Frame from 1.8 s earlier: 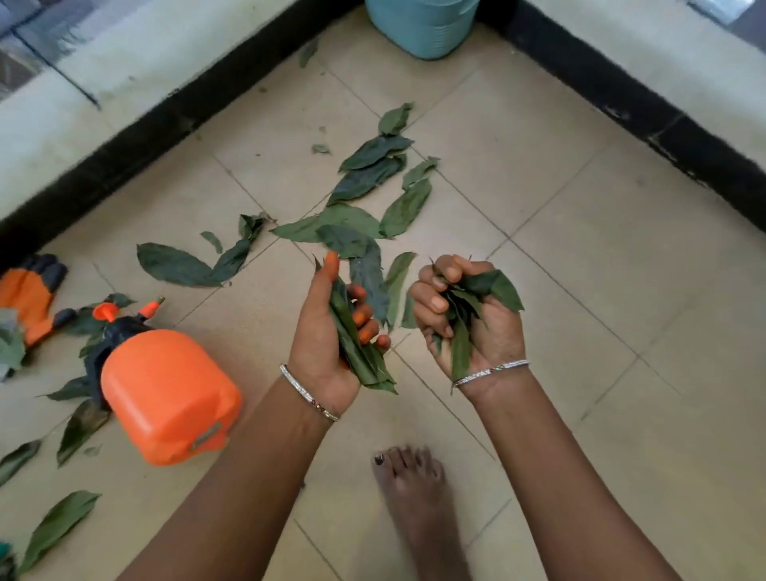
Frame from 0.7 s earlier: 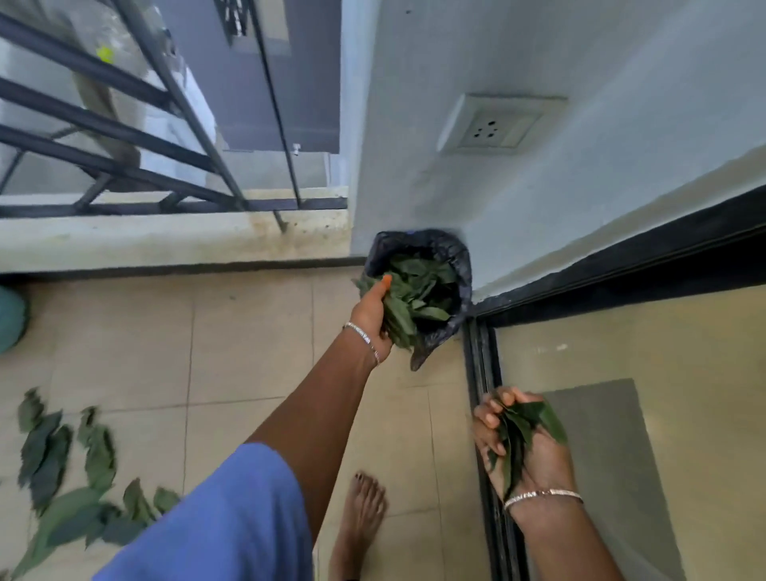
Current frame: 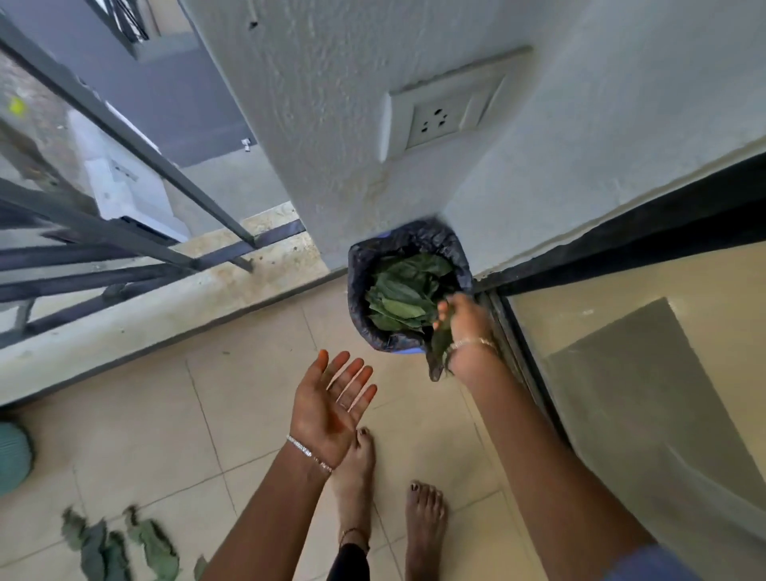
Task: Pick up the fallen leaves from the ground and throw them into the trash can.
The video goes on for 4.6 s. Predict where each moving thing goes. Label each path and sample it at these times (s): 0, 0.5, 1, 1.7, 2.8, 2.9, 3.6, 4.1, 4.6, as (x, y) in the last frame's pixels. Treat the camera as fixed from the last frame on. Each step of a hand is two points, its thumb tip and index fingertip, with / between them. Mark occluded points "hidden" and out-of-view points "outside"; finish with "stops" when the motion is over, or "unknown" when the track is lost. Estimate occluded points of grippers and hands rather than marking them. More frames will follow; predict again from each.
handful of crumpled green leaves: (442, 335) (418, 279) (404, 281) hidden hidden hidden hidden hidden hidden
bunch of long green leaves: (214, 580) (214, 580) (214, 580) (214, 580) (214, 580) (214, 580) outside outside outside
left hand: (331, 355)/(353, 358) (311, 346)/(328, 346) (253, 389)/(274, 383) outside outside outside outside outside outside
right hand: (450, 300)/(441, 308) (394, 314)/(409, 287) (404, 309)/(407, 301) outside outside outside outside outside (234, 569)/(229, 570)

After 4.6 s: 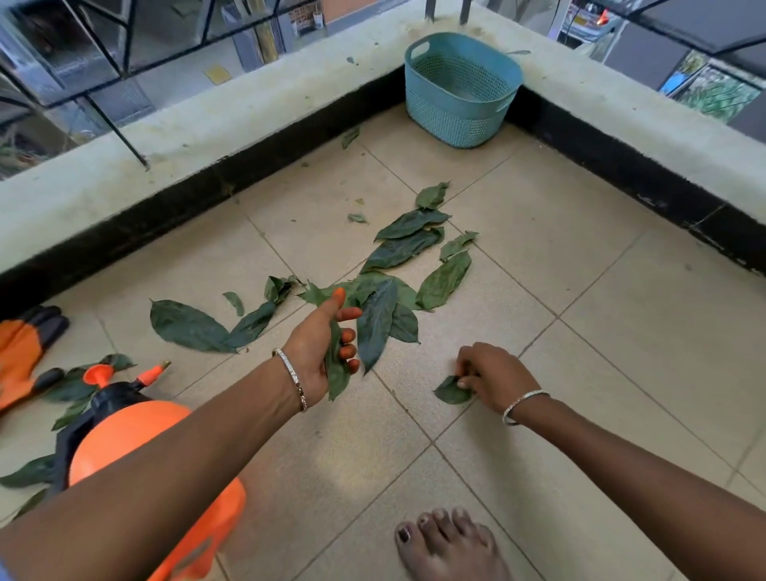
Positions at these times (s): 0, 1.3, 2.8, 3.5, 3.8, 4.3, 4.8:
bunch of long green leaves: (336, 363) (271, 360) (280, 337) (263, 369) (269, 356) (268, 361) (281, 353)
left hand: (344, 291)/(362, 316) (284, 292)/(306, 321) (285, 289)/(308, 315) (268, 306)/(285, 324) (290, 292)/(299, 317) (279, 311)/(274, 318) (289, 295)/(298, 308)
right hand: (462, 379)/(459, 372) (359, 278)/(355, 272) (293, 370)/(300, 360) (359, 319)/(366, 313) (277, 388)/(281, 374) (396, 304)/(406, 285) (315, 322)/(321, 296)

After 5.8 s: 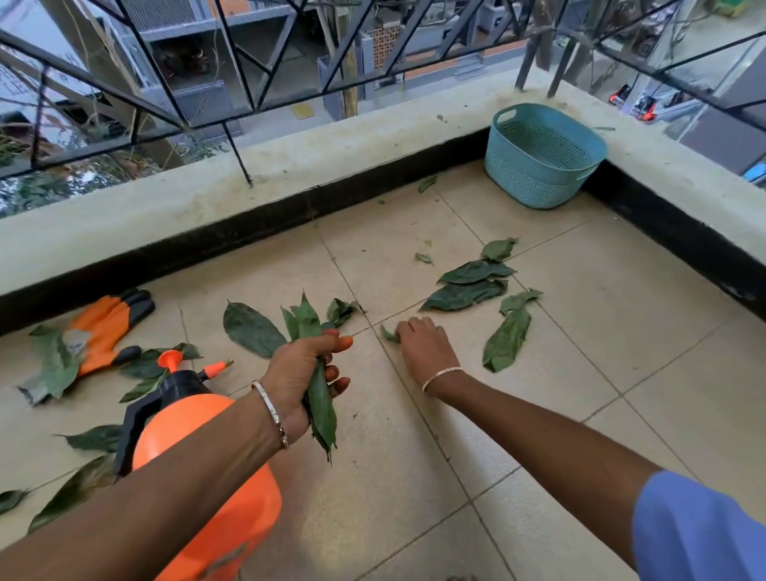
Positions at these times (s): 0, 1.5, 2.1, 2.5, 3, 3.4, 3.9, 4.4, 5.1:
bunch of long green leaves: (316, 383) (376, 362) (460, 352) (728, 423) outside outside outside hidden hidden
light green wrinkled leaves: (506, 338) (524, 313) (662, 385) outside hidden outside hidden hidden hidden
left hand: (351, 345)/(345, 332) (417, 320)/(410, 317) (510, 309)/(500, 304) outside outside unknown
right hand: (407, 340)/(401, 330) (507, 308)/(517, 300) (629, 348)/(628, 343) outside unknown

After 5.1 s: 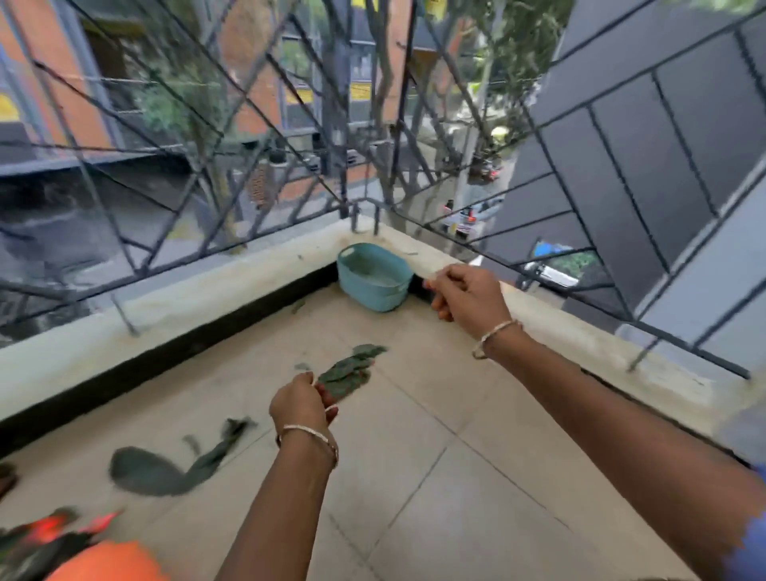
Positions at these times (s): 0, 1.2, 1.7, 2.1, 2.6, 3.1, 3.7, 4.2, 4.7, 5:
bunch of dark green leaves: (345, 385) (345, 385) (320, 435) (309, 424) (230, 438) (200, 440) (251, 464) (271, 458) (278, 458) (297, 453)
left hand: (309, 378)/(318, 377) (227, 403)/(234, 400) (240, 407)/(251, 406) (266, 407)/(267, 426) (243, 406)/(250, 411) (206, 400)/(211, 409) (240, 407)/(256, 422) (253, 413)/(256, 439) (259, 407)/(280, 415) (297, 392)/(309, 410)
right hand: (436, 279)/(430, 291) (346, 379)/(348, 382) (331, 426)/(332, 401) (315, 424)/(322, 420) (304, 399)/(308, 405) (307, 374)/(298, 361) (269, 417)/(270, 410) (349, 380)/(344, 364) (342, 374)/(338, 373) (312, 424)/(310, 418)

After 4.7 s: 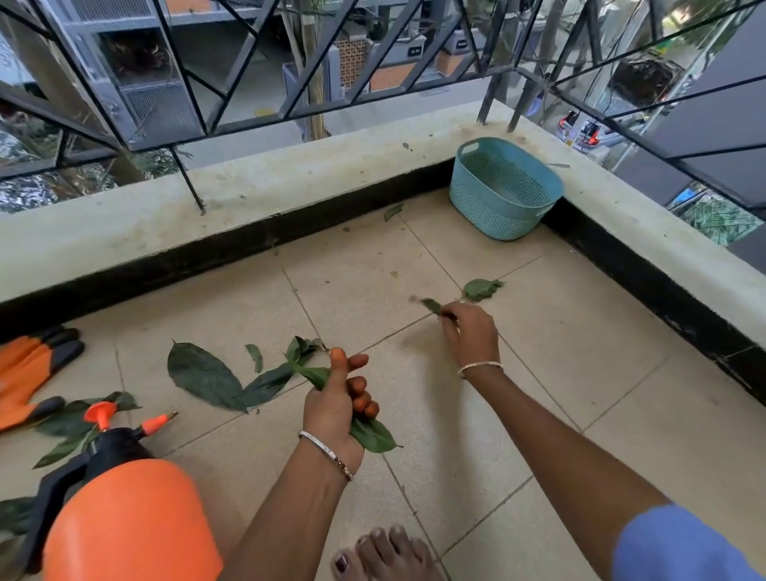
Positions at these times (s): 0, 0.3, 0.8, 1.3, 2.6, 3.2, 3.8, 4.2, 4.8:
bunch of dark green leaves: (356, 417) (383, 421) (409, 411) (376, 437) (330, 377) (305, 331) (296, 322) (277, 357) (245, 384)
left hand: (340, 346)/(366, 363) (399, 344)/(406, 366) (396, 370)/(415, 381) (380, 381)/(386, 391) (319, 321)/(339, 334) (296, 285)/(311, 292) (284, 276)/(299, 281) (271, 304)/(283, 316) (252, 298)/(271, 337)
right hand: (447, 317)/(440, 314) (411, 390)/(409, 381) (501, 369)/(496, 353) (474, 350)/(465, 348) (481, 308)/(481, 281) (433, 231)/(427, 228) (400, 221)/(393, 216) (406, 249)/(403, 244) (258, 374)/(251, 353)

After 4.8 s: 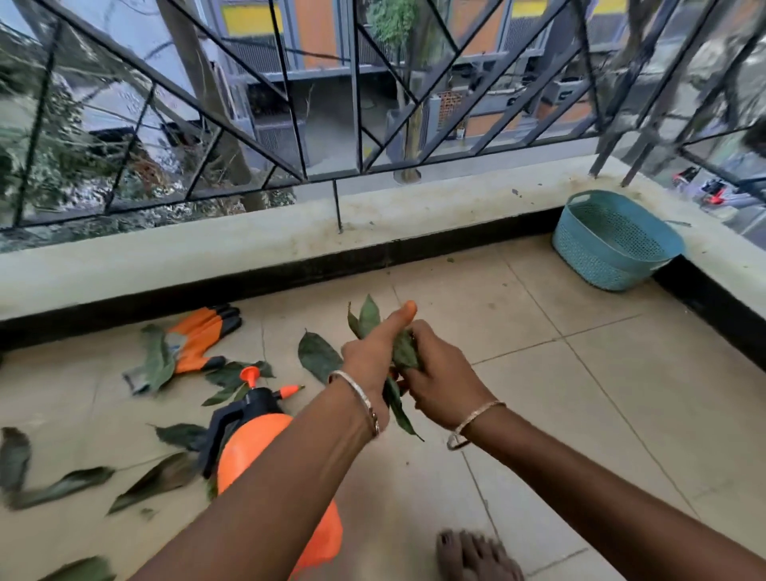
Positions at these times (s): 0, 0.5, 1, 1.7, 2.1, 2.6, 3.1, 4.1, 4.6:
bunch of dark green leaves: (385, 365) (362, 372) (286, 403) (293, 415) (296, 411) (288, 415) (285, 416) (298, 403) (316, 407)
broad dark green leaves: (318, 357) (318, 357) (318, 357) (318, 357) (318, 357) (318, 357) (318, 357) (421, 347) (394, 390)
left hand: (421, 295)/(404, 334) (375, 336)/(389, 351) (284, 339)/(292, 361) (292, 349)/(300, 375) (297, 353)/(304, 377) (287, 356)/(295, 378) (283, 357)/(292, 379) (296, 347)/(302, 366) (316, 353)/(323, 371)
right hand: (401, 357)/(397, 341) (375, 418)/(362, 355) (415, 377)/(411, 358) (422, 366)/(406, 355) (354, 396)/(367, 379) (380, 338)/(379, 331) (363, 344)/(366, 344) (430, 346)/(430, 337) (380, 402)/(390, 386)

